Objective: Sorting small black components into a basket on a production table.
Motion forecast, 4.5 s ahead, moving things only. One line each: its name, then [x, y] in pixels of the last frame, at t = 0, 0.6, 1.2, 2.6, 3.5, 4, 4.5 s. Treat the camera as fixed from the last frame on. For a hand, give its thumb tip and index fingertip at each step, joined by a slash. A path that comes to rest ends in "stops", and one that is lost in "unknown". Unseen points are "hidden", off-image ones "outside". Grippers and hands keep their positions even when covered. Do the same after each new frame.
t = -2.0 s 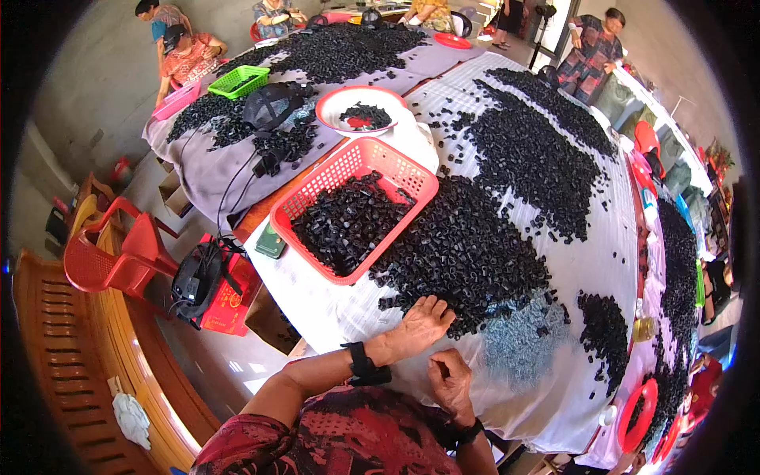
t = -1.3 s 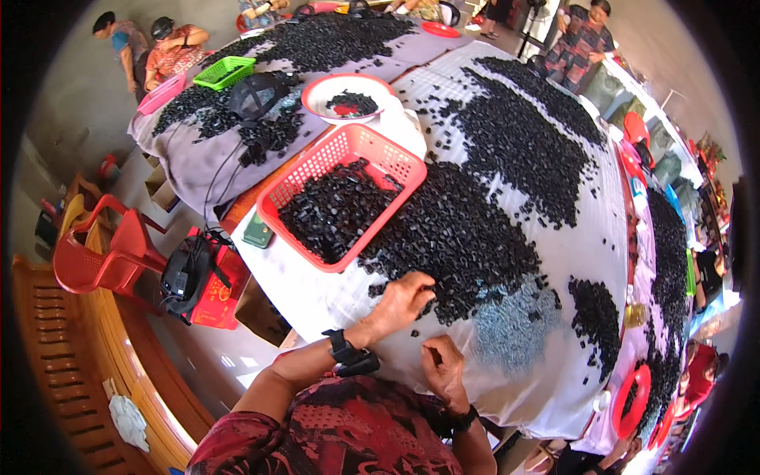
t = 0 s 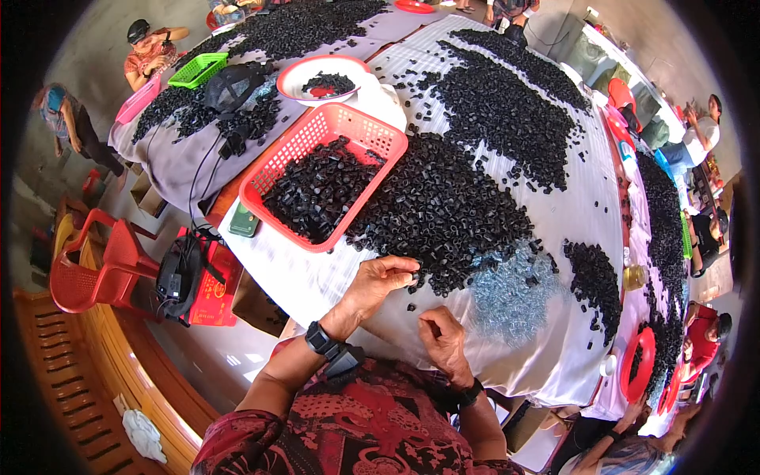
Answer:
small black plastic clip piece: [414, 277] [401, 288] [404, 299] [408, 307] [414, 328] [411, 334] [408, 335]
left hand: [410, 278]/[416, 264] [397, 292]/[402, 283] [401, 305]/[404, 296] [411, 316]/[410, 305] [414, 336]/[417, 327] [410, 339]/[414, 335] [406, 334]/[411, 335]
right hand: [422, 322]/[424, 317] [420, 323]/[421, 317] [420, 327]/[420, 318] [427, 318]/[428, 311] [424, 331]/[425, 324] [417, 336]/[420, 332] [420, 336]/[422, 336]

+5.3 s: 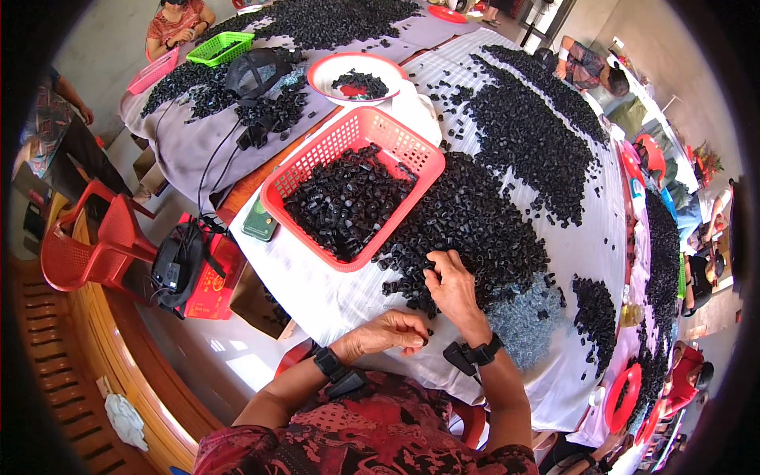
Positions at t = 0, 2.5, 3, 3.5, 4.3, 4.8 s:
small black plastic clip piece: hidden [442, 330] [433, 330] [438, 332] [424, 333] hidden
right hand: [430, 272]/[432, 255] [442, 335]/[442, 328] [435, 334]/[436, 325] [437, 337]/[440, 328] [423, 338]/[428, 327] [414, 336]/[424, 323]

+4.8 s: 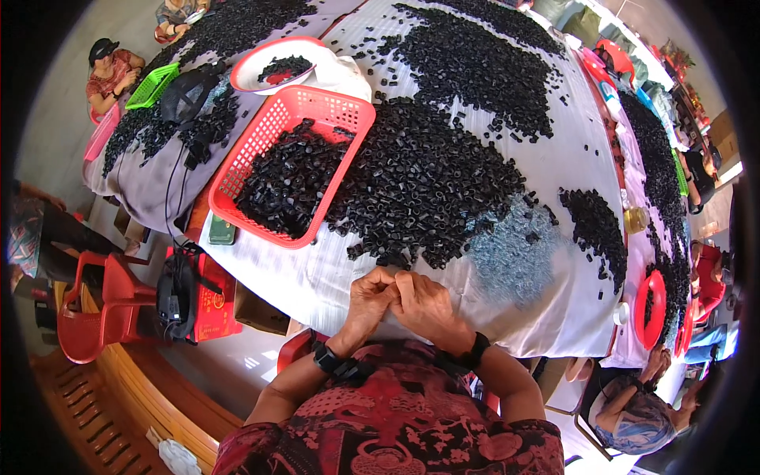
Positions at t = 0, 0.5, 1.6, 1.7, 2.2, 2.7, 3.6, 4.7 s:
left hand: [400, 285]/[400, 287] [401, 284]/[402, 285] [333, 249]/[334, 241] [343, 256]/[347, 248] [351, 260]/[349, 245] [353, 239]/[354, 226] [349, 230]/[348, 222] [406, 290]/[401, 281]
right hand: [397, 294]/[401, 278] [396, 296]/[405, 277] [459, 294]/[457, 286] [459, 294]/[457, 286] [456, 294]/[455, 289] [458, 294]/[456, 289] [457, 296]/[457, 290] [422, 296]/[424, 289]

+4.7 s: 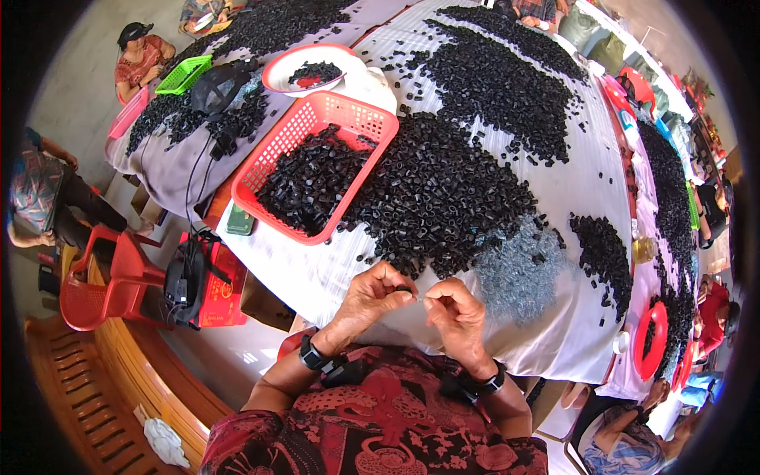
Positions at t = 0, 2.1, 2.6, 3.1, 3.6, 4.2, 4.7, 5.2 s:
small black plastic clip piece: [404, 290] hidden [397, 330] [399, 296] [400, 299] hidden hidden hidden
small black plastic clip piece: hidden hidden [389, 263] [409, 296] [407, 301] hidden hidden hidden
left hand: [411, 297]/[407, 287] [402, 360]/[407, 361] [394, 329]/[399, 331] [392, 296]/[398, 294] [401, 303]/[400, 302] [398, 297]/[396, 303] [402, 295]/[396, 300] [340, 233]/[336, 235]
right hand: [426, 304]/[428, 297] [386, 269]/[384, 268] [391, 267]/[390, 263] [413, 296]/[410, 288] [413, 307]/[410, 296] [397, 304]/[403, 289] [395, 303]/[402, 286] [482, 305]/[483, 304]

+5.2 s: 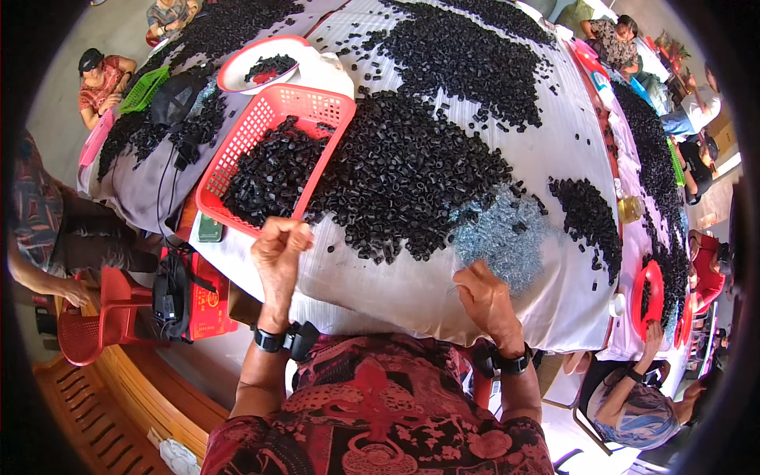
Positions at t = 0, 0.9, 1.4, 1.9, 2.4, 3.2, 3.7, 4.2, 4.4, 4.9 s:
small black plastic clip piece: hidden hidden hidden hidden hidden [411, 283] [404, 286] [401, 292] [403, 297] [400, 304]
left hand: [306, 227]/[302, 230] [344, 255]/[347, 245] [360, 257]/[366, 247] [386, 253]/[387, 249] [387, 246]/[384, 242] [407, 290]/[409, 282] [407, 295]/[403, 287] [402, 299]/[403, 292] [402, 303]/[405, 295] [398, 310]/[399, 307]
right hand: [465, 282]/[466, 282] [414, 295]/[413, 288] [411, 294]/[413, 289] [412, 293]/[411, 288] [412, 291]/[412, 286] [424, 281]/[429, 273] [417, 289]/[421, 279] [411, 296]/[410, 289] [413, 301]/[412, 293] [407, 303]/[409, 302]

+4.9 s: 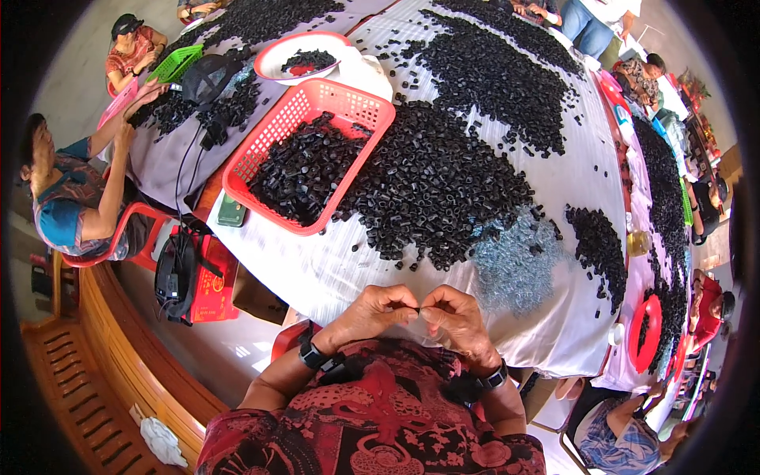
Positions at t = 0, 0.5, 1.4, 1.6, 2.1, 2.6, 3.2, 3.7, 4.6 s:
small black plastic clip piece: [417, 310] [413, 312] [406, 308] [408, 304] [406, 289] [406, 293] hidden hidden [397, 268]
small black plastic clip piece: hidden hidden hidden hidden [421, 285] [412, 294] hidden hidden [399, 268]
left hand: [414, 316]/[415, 313] [411, 315]/[412, 315] [404, 306]/[407, 308] [405, 303]/[408, 305] [403, 293]/[406, 290] [406, 297]/[409, 295] [401, 293]/[398, 298] [397, 289]/[394, 294] [392, 273]/[399, 262]
right hand: [425, 309]/[425, 309] [419, 314]/[422, 311] [422, 279]/[414, 266] [422, 271]/[416, 262] [426, 287]/[421, 278] [417, 295]/[415, 287] [397, 304]/[403, 283] [392, 298]/[397, 281] [476, 292]/[478, 289]

